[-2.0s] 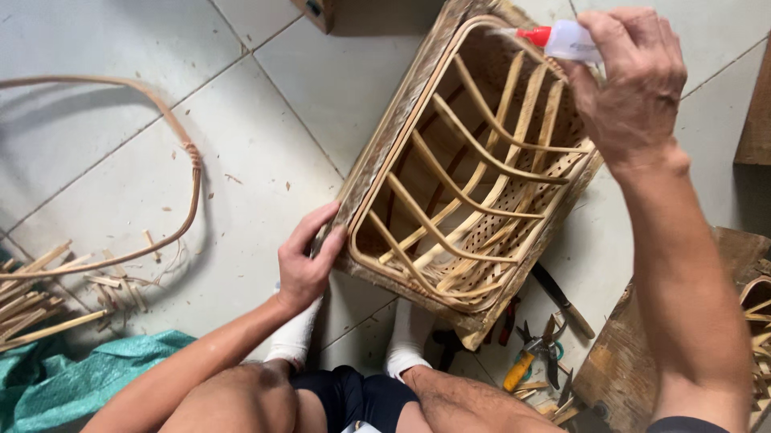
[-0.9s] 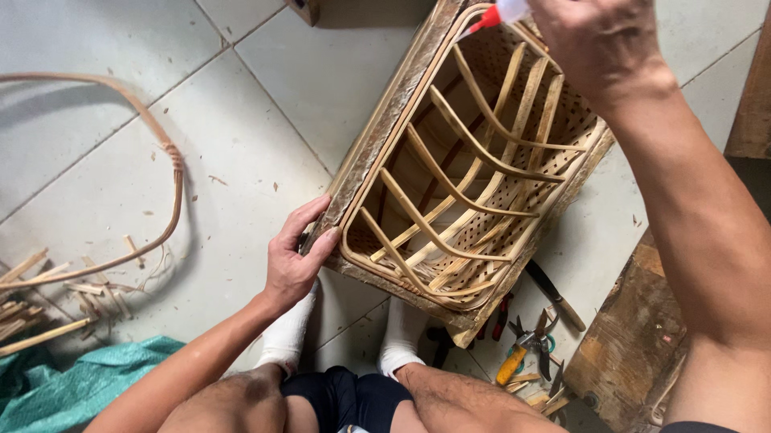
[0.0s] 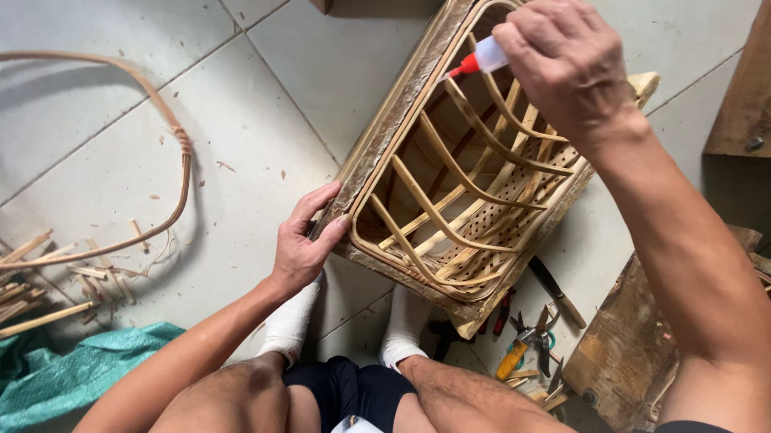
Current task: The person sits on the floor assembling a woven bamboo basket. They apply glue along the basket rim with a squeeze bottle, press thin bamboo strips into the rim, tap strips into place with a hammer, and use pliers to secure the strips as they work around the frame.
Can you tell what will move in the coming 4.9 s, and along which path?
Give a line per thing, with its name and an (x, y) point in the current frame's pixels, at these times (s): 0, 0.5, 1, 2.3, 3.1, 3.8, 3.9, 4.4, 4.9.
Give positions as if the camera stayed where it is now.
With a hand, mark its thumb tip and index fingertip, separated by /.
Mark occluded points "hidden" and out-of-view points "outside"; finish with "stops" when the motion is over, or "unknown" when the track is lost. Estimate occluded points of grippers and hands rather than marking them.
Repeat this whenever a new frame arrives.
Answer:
glue bottle with red cap: (485, 57) (445, 116) (459, 100) (396, 181) (374, 313) (429, 347) (422, 350) (430, 350) (445, 361)
left hand: (344, 222)/(337, 186) (344, 223)/(342, 187) (339, 221)/(343, 187) (332, 227)/(337, 193) (307, 255)/(305, 218) (318, 294)/(298, 241) (322, 292)/(298, 229) (328, 296)/(294, 226) (330, 300)/(292, 225)
right hand: (514, 42)/(510, 37) (463, 102)/(455, 90) (475, 89)/(475, 79) (419, 169)/(404, 156) (366, 329)/(387, 308) (422, 361)/(439, 333) (416, 361)/(432, 340) (428, 362)/(444, 350) (442, 372)/(458, 357)

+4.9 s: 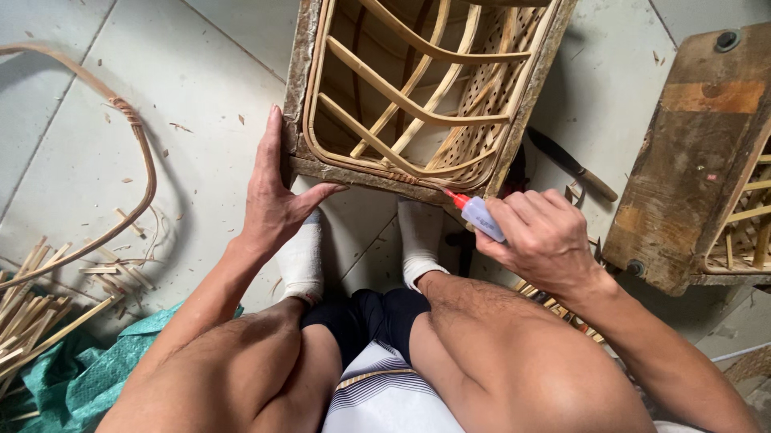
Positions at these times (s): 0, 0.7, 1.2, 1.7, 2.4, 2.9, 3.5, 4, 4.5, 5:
glue bottle with red cap: (479, 215) (542, 199) (561, 187) (610, 124) (607, 44) outside outside outside (600, 44) (582, 52)
left hand: (341, 189)/(272, 106) (341, 193)/(274, 110) (341, 193)/(273, 112) (342, 189)/(274, 104) (342, 185)/(275, 101) (342, 182)/(276, 96) (343, 178)/(280, 92) (336, 145)/(303, 85) (319, 129)/(309, 92) (195, 144)/(145, 117)
right hand: (478, 228)/(492, 206) (543, 213)/(544, 184) (561, 191)/(561, 171) (592, 143)/(605, 114) (602, 51)/(580, 49) (628, 2)/outside outside outside (588, 53)/(599, 41) (620, 125)/(633, 111)

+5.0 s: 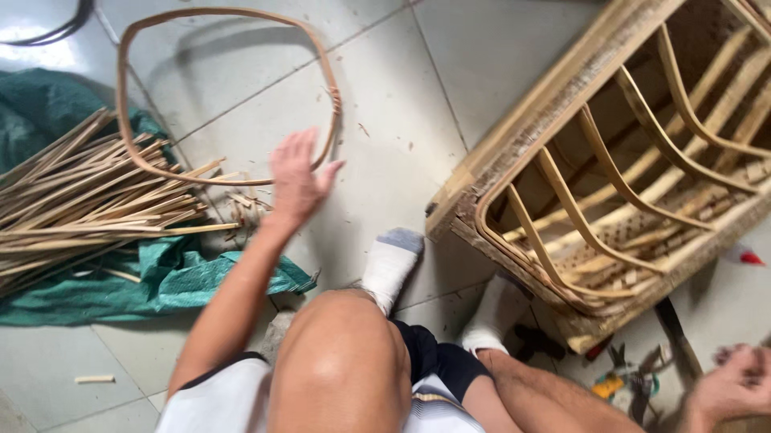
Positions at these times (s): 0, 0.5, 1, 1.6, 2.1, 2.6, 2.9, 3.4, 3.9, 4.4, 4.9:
bent bamboo hoop: (335, 101) (400, 127) (525, 287) (546, 321) (538, 305) (522, 319) (510, 315) (495, 320) (489, 322) (481, 285) (482, 291)
dark-bladed knife with wooden handle: (677, 337) (677, 337) (695, 418) (586, 394) (569, 401) (558, 402) (549, 399) (546, 402) (549, 407) (655, 352) (681, 358)
left hand: (342, 167)/(320, 133) (362, 193)/(369, 182) (438, 256)/(471, 247) (511, 331)/(542, 309) (492, 306)/(514, 283) (469, 313)/(501, 285) (461, 308)/(485, 282) (440, 310)/(466, 285) (436, 308)/(464, 286) (463, 288)/(453, 275) (464, 296)/(461, 275)
right hand: (727, 342)/(749, 338) (633, 322)/(656, 313) (688, 385)/(691, 375) (579, 346)/(561, 300) (541, 347)/(538, 293) (540, 350)/(517, 333) (530, 347)/(510, 331) (537, 355)/(519, 322) (543, 360)/(523, 332) (650, 344)/(655, 336) (615, 343)/(617, 334)

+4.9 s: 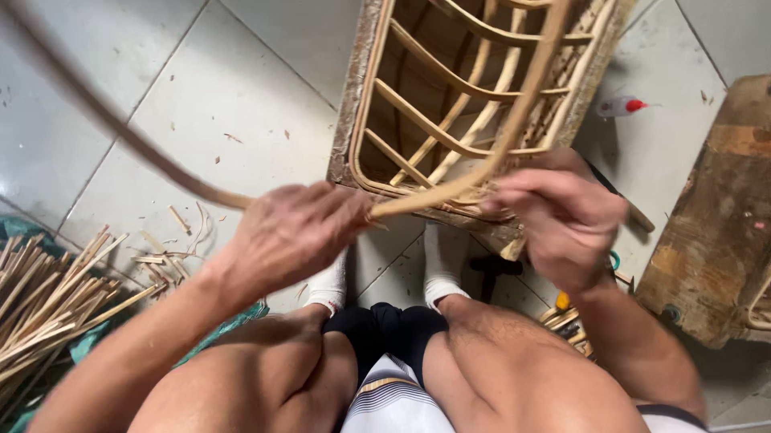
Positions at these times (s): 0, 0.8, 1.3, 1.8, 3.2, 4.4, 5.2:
bent bamboo hoop: (379, 212) (333, 246) (414, 213) (436, 207) (417, 236) (401, 206) (188, 178)
dark-bladed knife with wooden handle: (619, 198) (619, 198) (619, 198) (606, 168) (477, 288) (559, 189) (574, 187)
left hand: (367, 226)/(356, 206) (304, 261)/(305, 239) (400, 238)/(415, 212) (422, 223)/(419, 205) (382, 247)/(393, 215) (376, 221)/(382, 202) (208, 185)/(181, 166)
right hand: (503, 196)/(497, 185) (458, 203)/(449, 161) (535, 186)/(522, 157) (608, 178)/(610, 162) (456, 251)/(430, 242) (559, 196)/(565, 179) (409, 204)/(409, 195)

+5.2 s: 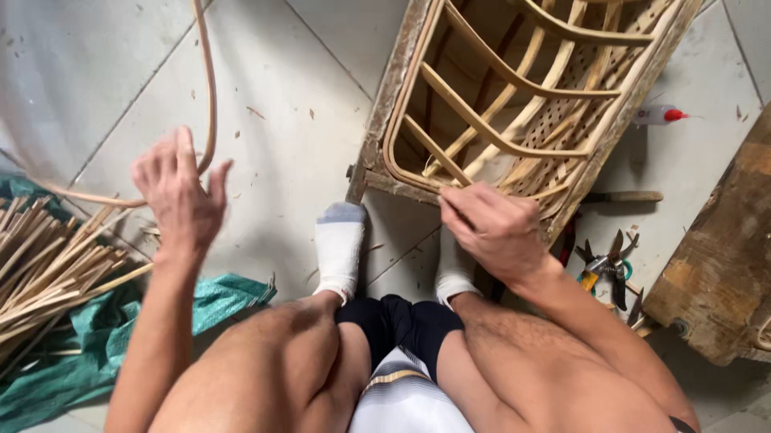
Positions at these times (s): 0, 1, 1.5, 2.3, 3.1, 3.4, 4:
bent bamboo hoop: (207, 154) (134, 202) stops
left hand: (228, 163)/(201, 140) (376, 179)/(387, 159) (390, 228)/(399, 201) (386, 216)/(408, 180) (398, 221)/(420, 188) (398, 224)/(424, 190) (376, 220)/(413, 193)
right hand: (446, 202)/(447, 193) (423, 189)/(426, 184) (425, 194)/(428, 195) (426, 196)/(429, 190) (462, 214)/(454, 202) (455, 209)/(457, 204) (567, 227)/(565, 227)

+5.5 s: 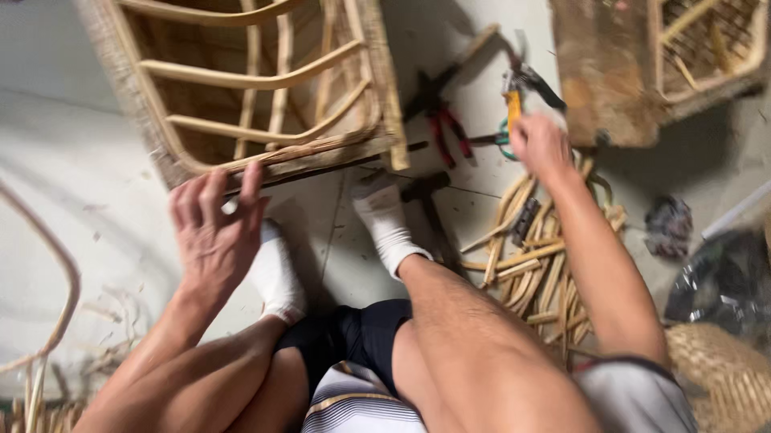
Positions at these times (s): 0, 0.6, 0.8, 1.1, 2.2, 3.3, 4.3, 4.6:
green-handled scissors: (496, 140) (490, 158) (488, 170) (421, 195) (273, 185) (398, 186) stops
yellow-handled pruning shears: (517, 94) (524, 78) stops
left hand: (261, 199)/(257, 164) (254, 197)/(244, 150) (246, 190)/(237, 145) (244, 190)/(234, 144) (242, 193)/(230, 146) (231, 189)/(220, 134) (207, 190)/(205, 134) (219, 182)/(217, 131)
right hand: (514, 132)/(517, 119) (496, 172)/(510, 152) (494, 181)/(510, 166) (431, 199)/(442, 179) (295, 197)/(321, 176) (261, 136)/(253, 122) (251, 125)/(255, 122) (255, 130)/(253, 121)

